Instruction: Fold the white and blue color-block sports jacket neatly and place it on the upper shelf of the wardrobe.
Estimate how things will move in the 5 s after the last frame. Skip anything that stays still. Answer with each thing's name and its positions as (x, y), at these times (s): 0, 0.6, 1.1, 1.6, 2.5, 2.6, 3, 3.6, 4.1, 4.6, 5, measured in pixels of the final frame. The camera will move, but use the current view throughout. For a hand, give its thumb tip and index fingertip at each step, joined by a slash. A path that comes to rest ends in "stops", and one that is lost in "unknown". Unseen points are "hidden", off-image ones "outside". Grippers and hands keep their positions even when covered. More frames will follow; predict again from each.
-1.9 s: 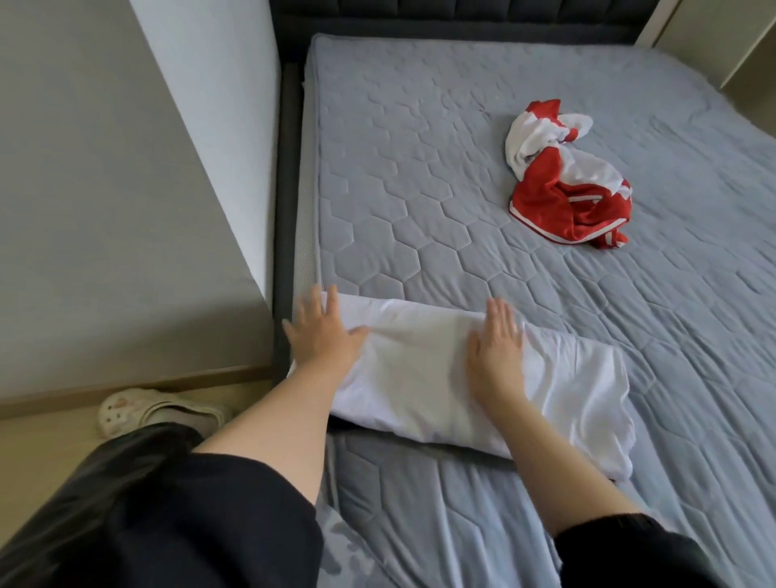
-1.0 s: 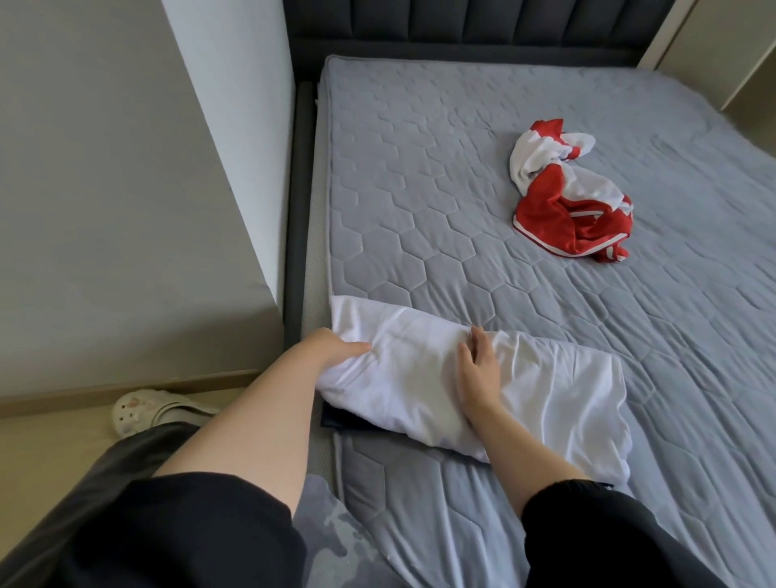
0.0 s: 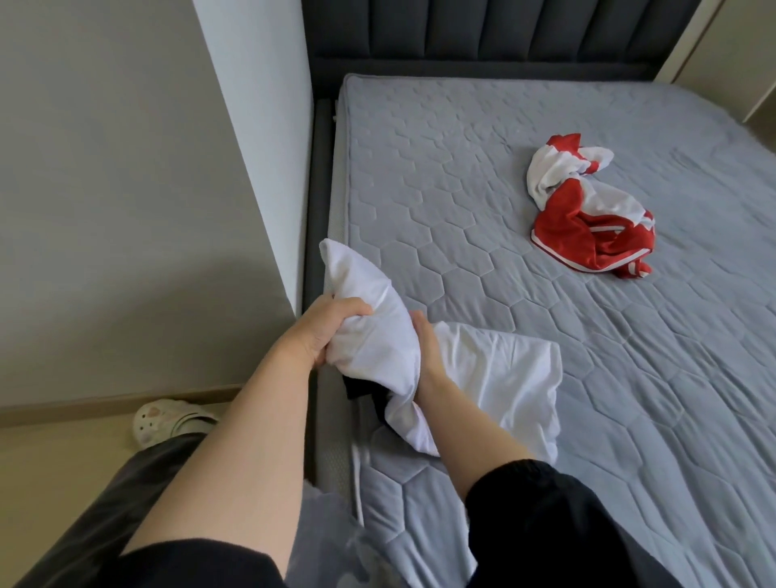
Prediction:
white and navy sports jacket: (406, 364) (486, 371) (492, 384) (510, 394) (499, 381) (492, 367) (310, 304) outside hidden hidden hidden
left hand: (375, 308)/(372, 304) (477, 384)/(476, 357) (460, 357)/(451, 317) (502, 412)/(484, 357) (487, 370)/(492, 336) (472, 355)/(470, 323) (255, 283)/(271, 272) outside unknown
right hand: (409, 319)/(383, 332) (582, 346)/(532, 355) (532, 409)/(518, 391) (559, 385)/(564, 352) (521, 372)/(513, 380) (509, 355)/(503, 361) (306, 306)/(317, 306) outside unknown

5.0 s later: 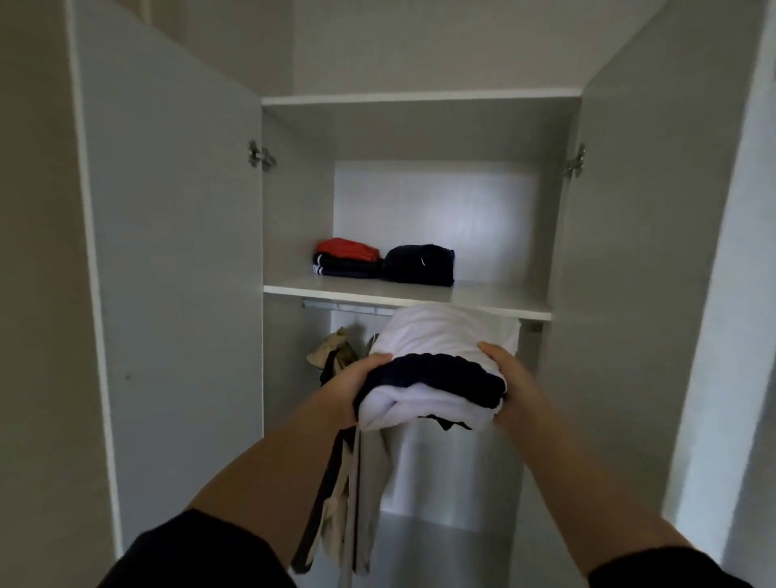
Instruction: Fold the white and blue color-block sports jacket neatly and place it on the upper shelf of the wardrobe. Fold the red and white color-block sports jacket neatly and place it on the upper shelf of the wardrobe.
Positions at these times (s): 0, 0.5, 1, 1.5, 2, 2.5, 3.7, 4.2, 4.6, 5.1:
white and navy sports jacket: (434, 366) (373, 281) (330, 271) (324, 271) (306, 263) hidden hidden hidden hidden hidden
left hand: (398, 361)/(409, 369) (350, 272)/(350, 281) (313, 257)/(308, 255) (324, 266)/(324, 261) (368, 255)/(370, 241) (593, 300)/(605, 248) unknown
right hand: (474, 344)/(459, 354) (403, 279)/(402, 283) (355, 271)/(352, 275) (336, 269)/(338, 273) (380, 252)/(393, 240) (627, 293)/(666, 249) unknown

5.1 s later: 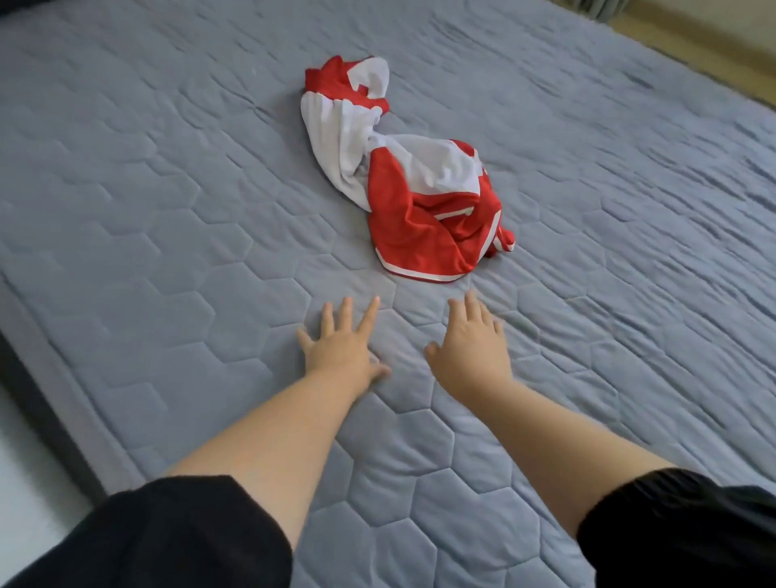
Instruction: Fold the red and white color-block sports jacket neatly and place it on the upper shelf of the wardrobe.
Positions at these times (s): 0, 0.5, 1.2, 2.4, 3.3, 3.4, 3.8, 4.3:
red and white sports jacket: (406, 176) (406, 176) (422, 286) hidden outside outside outside hidden
left hand: (389, 362)/(372, 292) (386, 377)/(378, 315) (391, 380)/(399, 348) outside outside outside/(599, 585) outside unknown
right hand: (432, 339)/(454, 297) (428, 290)/(435, 237) (439, 512)/(450, 525) outside outside outside outside outside

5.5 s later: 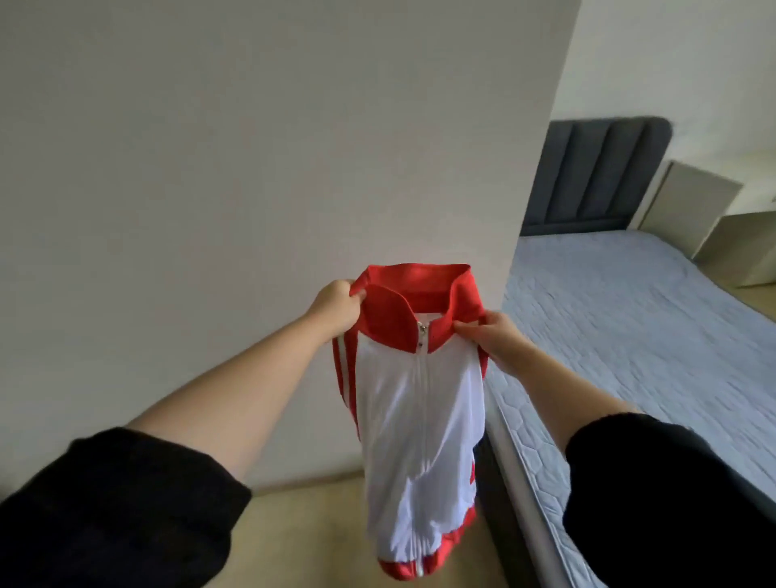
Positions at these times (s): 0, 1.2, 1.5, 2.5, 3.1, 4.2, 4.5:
red and white sports jacket: (420, 412) (382, 442) (393, 430) (400, 491) (398, 444) (519, 500) (635, 517)
left hand: (362, 289)/(363, 308) (276, 335)/(266, 332) (272, 315)/(284, 291) (300, 378)/(284, 366) (320, 355)/(292, 347) (474, 388)/(467, 394) (579, 395)/(563, 391)
right hand: (452, 329)/(450, 325) (408, 286)/(433, 293) (441, 273)/(427, 265) (460, 361)/(474, 358) (477, 309)/(464, 311) (636, 434)/(629, 443) outside

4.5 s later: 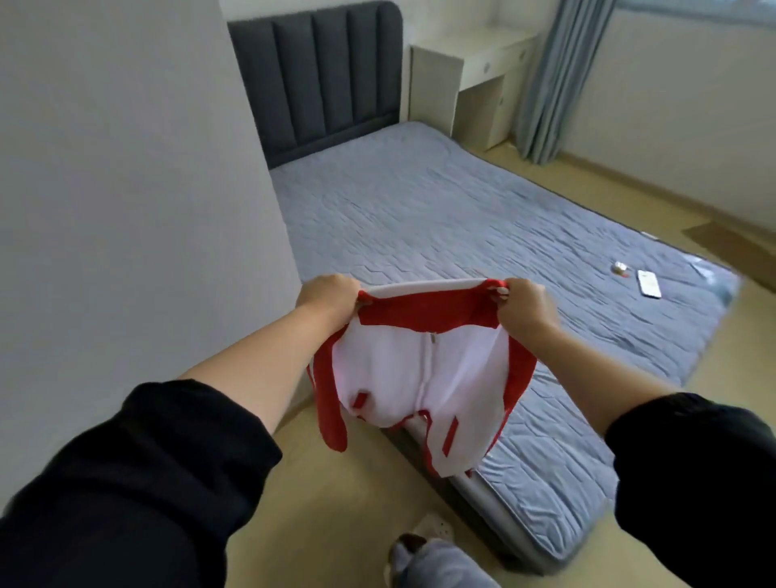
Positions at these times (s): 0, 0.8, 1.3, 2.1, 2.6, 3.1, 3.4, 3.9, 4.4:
red and white sports jacket: (424, 366) (464, 314) (449, 330) (451, 355) (446, 359) (449, 361) stops
left hand: (359, 291)/(349, 293) (439, 254)/(440, 261) (430, 309)/(430, 299) (401, 371)/(391, 358) (375, 316)/(373, 311) (434, 378)/(441, 364) (482, 435)/(491, 410) (473, 412)/(490, 401) (462, 418)/(475, 414)
right hand: (501, 298)/(500, 304) (524, 282)/(522, 288) (467, 331)/(478, 328) (417, 387)/(443, 369) (418, 386)/(444, 369) (458, 394)/(462, 392) (528, 447)/(545, 450) (538, 412)/(540, 420) (517, 433)/(520, 439)

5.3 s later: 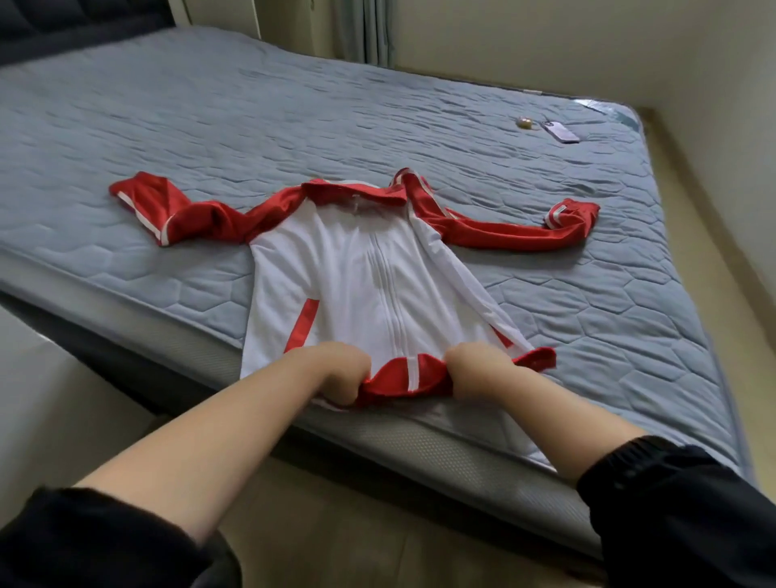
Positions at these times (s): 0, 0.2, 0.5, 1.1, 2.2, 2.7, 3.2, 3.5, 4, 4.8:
red and white sports jacket: (386, 297) (389, 324) (398, 331) (398, 331) (398, 331) (398, 331) (398, 331) (398, 331) (398, 331) (397, 317)
left hand: (342, 388)/(346, 391) (410, 399)/(376, 426) (432, 363)/(421, 323) (431, 365)/(421, 325) (443, 398)/(452, 360) (271, 347)/(238, 320) (259, 350)/(253, 299) (331, 300)/(323, 275) (336, 284)/(318, 259) (336, 273)/(319, 248)
right hand: (456, 381)/(454, 376) (458, 421)/(465, 421) (471, 331)/(486, 317) (479, 342)/(479, 317) (505, 383)/(501, 345) (380, 359)/(390, 329) (379, 345)/(388, 318) (381, 323)/(392, 296) (382, 291)/(398, 267) (402, 226)/(397, 227)

